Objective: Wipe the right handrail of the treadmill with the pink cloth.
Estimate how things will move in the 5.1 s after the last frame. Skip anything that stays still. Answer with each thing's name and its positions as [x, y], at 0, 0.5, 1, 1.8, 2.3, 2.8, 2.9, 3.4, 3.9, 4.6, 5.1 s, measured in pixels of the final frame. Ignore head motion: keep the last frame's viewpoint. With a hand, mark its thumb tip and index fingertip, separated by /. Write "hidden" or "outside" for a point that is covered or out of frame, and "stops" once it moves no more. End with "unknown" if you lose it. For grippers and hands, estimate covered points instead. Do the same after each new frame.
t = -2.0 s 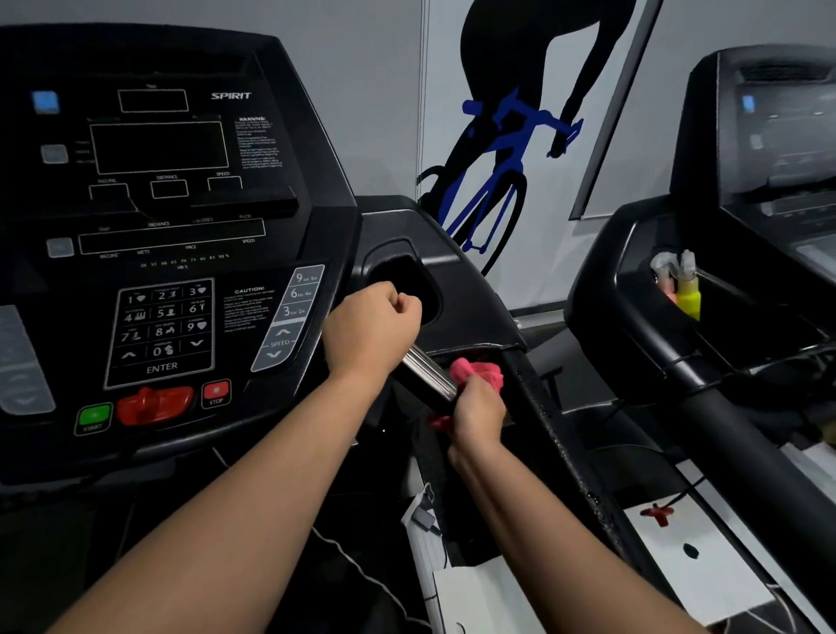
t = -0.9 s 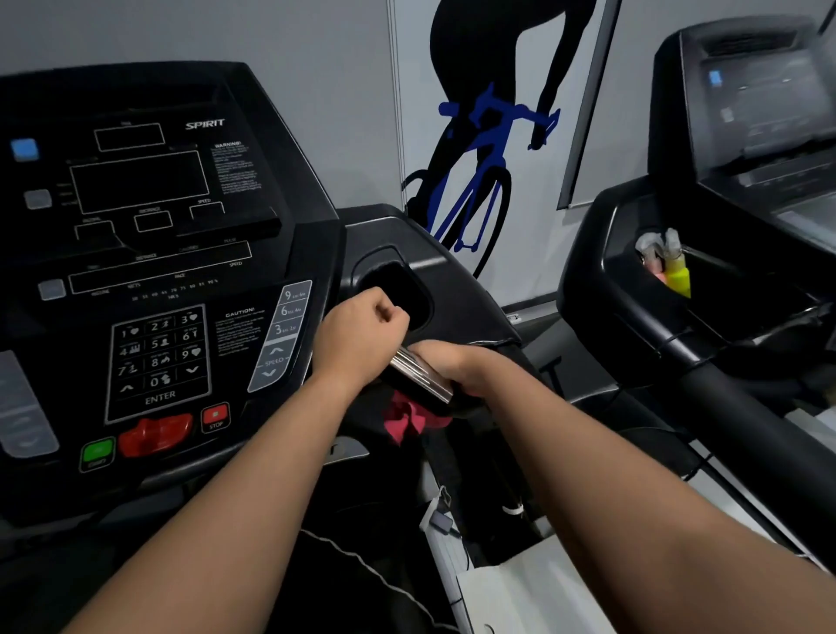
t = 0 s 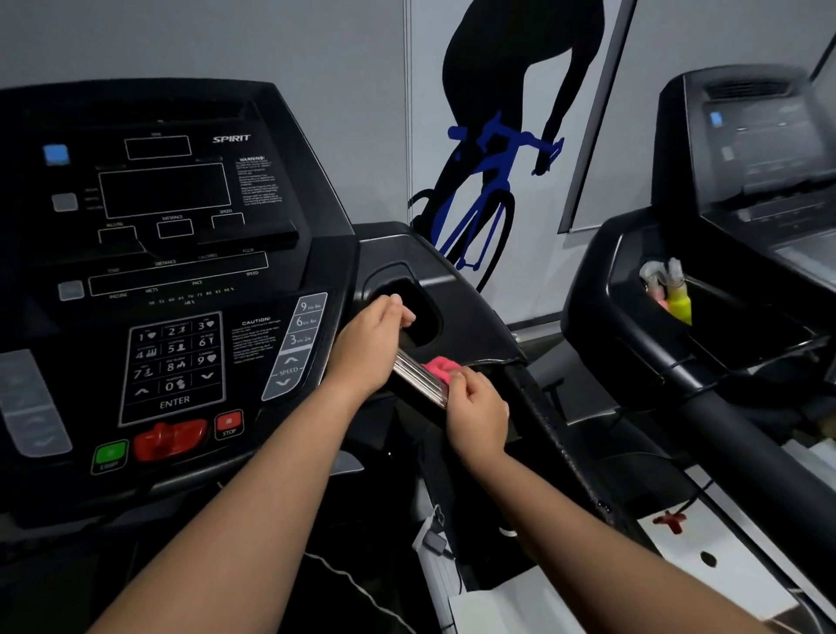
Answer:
pink cloth: [444, 371] [469, 378] [438, 321] [480, 312] [412, 351] [504, 319] [512, 328] [472, 324] [495, 362] [506, 350] [510, 352]
left hand: [394, 296]/[416, 322] [387, 311]/[407, 320] [386, 308]/[404, 318] [402, 318]/[393, 349] [399, 317]/[392, 344] [393, 321]/[391, 345] [393, 321]/[393, 344] [406, 336]/[393, 361] [397, 314]/[389, 342] [397, 315]/[391, 343] [396, 318]/[385, 349]
right hand: [459, 368]/[440, 377] [483, 360]/[477, 359] [439, 329]/[439, 310] [480, 324]/[487, 306] [425, 378]/[396, 349] [499, 327]/[495, 318] [513, 332]/[507, 337] [476, 342]/[460, 329] [499, 356]/[517, 343] [487, 375]/[501, 370] [489, 383]/[497, 366]

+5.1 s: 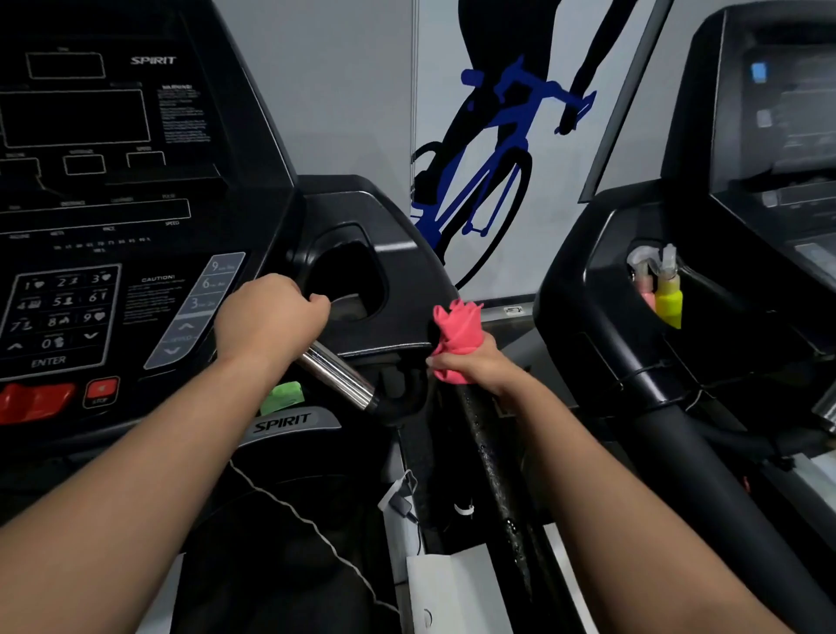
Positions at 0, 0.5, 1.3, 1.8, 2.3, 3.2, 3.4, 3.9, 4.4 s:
pink cloth: [458, 336] [450, 331] [436, 341] [462, 337] [449, 327] [434, 361] [431, 347] [435, 351] [434, 335]
right hand: [427, 369]/[446, 349] [420, 369]/[460, 346] [454, 364]/[468, 319] [429, 359]/[453, 332] [412, 362]/[476, 316] [442, 398]/[429, 343] [436, 387]/[432, 315] [445, 390]/[461, 315] [436, 362]/[467, 307]

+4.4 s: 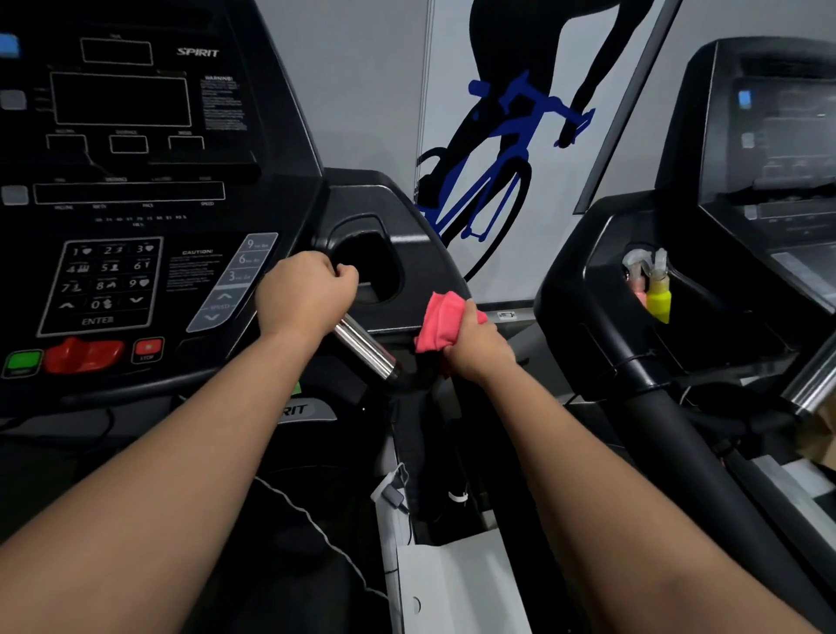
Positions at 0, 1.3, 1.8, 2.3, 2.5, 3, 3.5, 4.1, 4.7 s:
pink cloth: [445, 322] [446, 338] [473, 333] [470, 335] [489, 345] [449, 325] [451, 364] [475, 339] [469, 341]
right hand: [447, 345]/[476, 297] [444, 373]/[479, 310] [439, 354]/[444, 345] [441, 368]/[446, 338] [462, 350]/[451, 369] [444, 368]/[483, 314] [460, 377]/[448, 347] [460, 355]/[465, 336] [465, 339]/[478, 334]

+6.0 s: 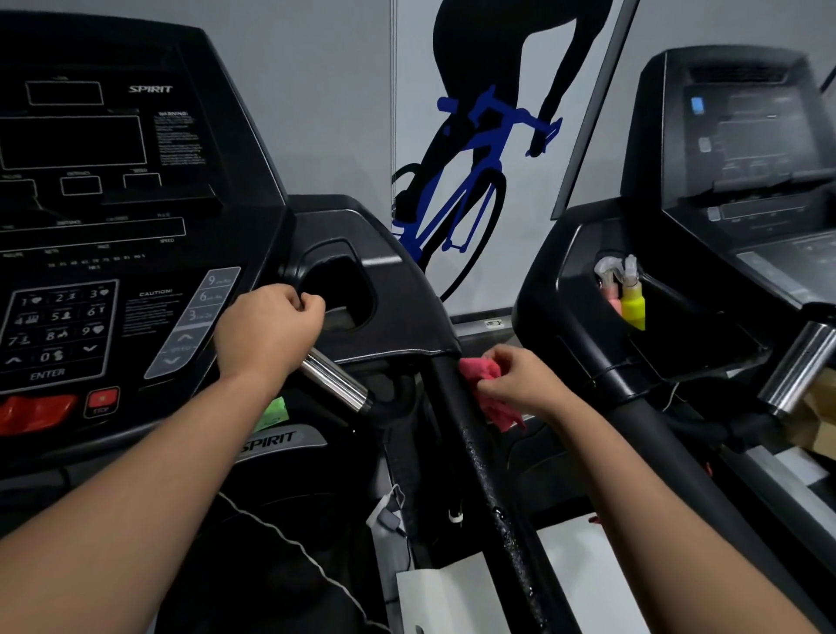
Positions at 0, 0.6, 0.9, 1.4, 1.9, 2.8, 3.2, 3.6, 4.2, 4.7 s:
pink cloth: [487, 388] [484, 396] [440, 368] [431, 392] [423, 394] [462, 362] [490, 393] [488, 395] [491, 402] [445, 372]
right hand: [479, 387]/[483, 376] [470, 396]/[457, 365] [439, 387]/[436, 360] [417, 407]/[416, 386] [415, 394]/[421, 389] [450, 365]/[438, 351] [477, 394]/[468, 375] [484, 407]/[466, 390] [475, 393]/[464, 379] [407, 397]/[411, 375]

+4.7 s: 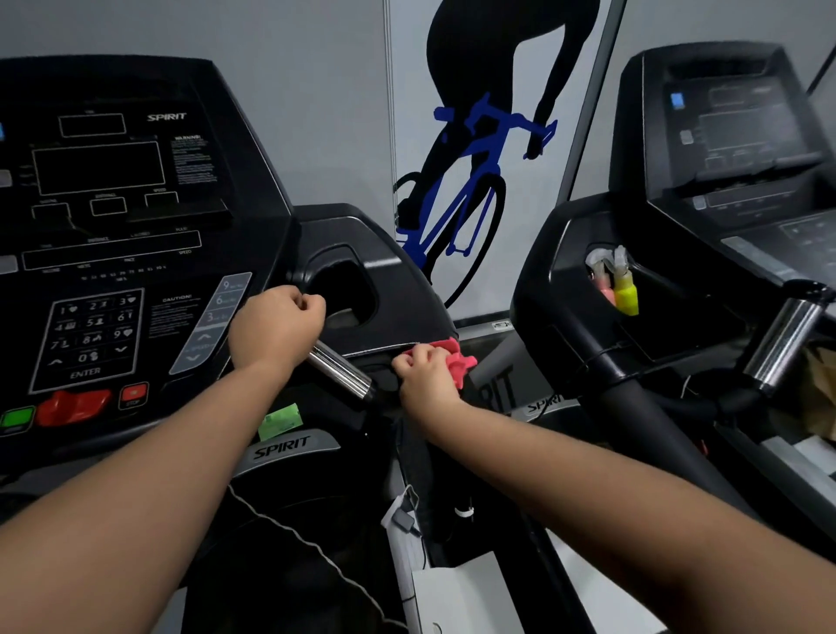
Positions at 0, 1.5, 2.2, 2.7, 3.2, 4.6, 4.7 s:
pink cloth: [444, 362] [460, 380] [484, 391] [486, 387] [494, 404] [489, 405] [499, 412]
left hand: [304, 297]/[299, 324] [304, 295]/[299, 326] [303, 296]/[299, 326] [315, 299]/[304, 332] [391, 367]/[354, 376] [393, 355]/[368, 369] [393, 355]/[369, 368]
right hand: [409, 386]/[412, 367] [458, 392]/[441, 378] [483, 392]/[467, 372] [480, 385]/[466, 368] [486, 400]/[475, 382] [486, 419]/[476, 399] [493, 412]/[483, 393]

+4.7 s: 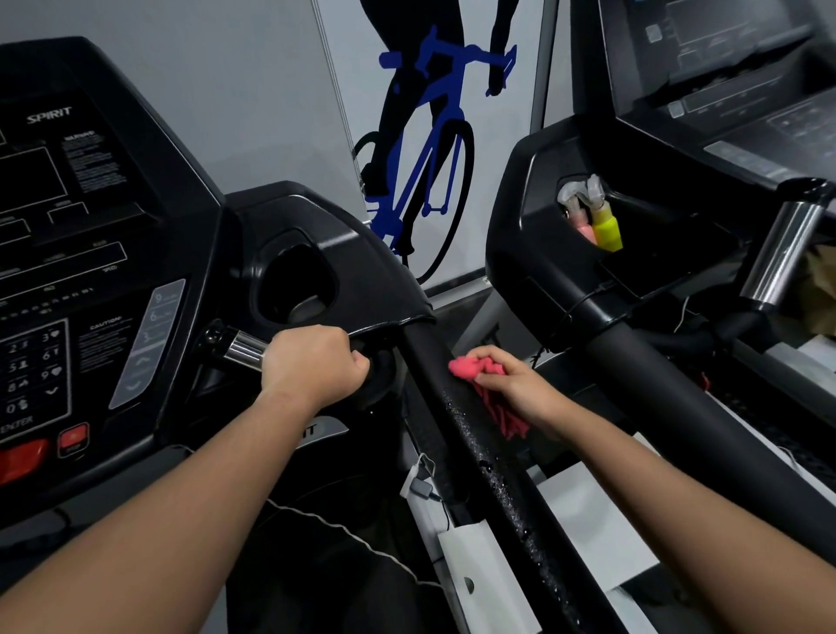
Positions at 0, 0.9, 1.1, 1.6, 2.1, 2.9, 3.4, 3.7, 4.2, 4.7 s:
pink cloth: [483, 382] [429, 346] [454, 363] [441, 367] [433, 373] [438, 364] [446, 374] [428, 353] [429, 335] [461, 367]
right hand: [477, 383]/[463, 365] [415, 354]/[405, 348] [441, 381]/[431, 365] [429, 388]/[417, 375] [423, 391]/[411, 381] [431, 374]/[420, 365] [439, 385]/[427, 378] [415, 372]/[405, 361] [419, 342]/[409, 336] [452, 373]/[440, 367]

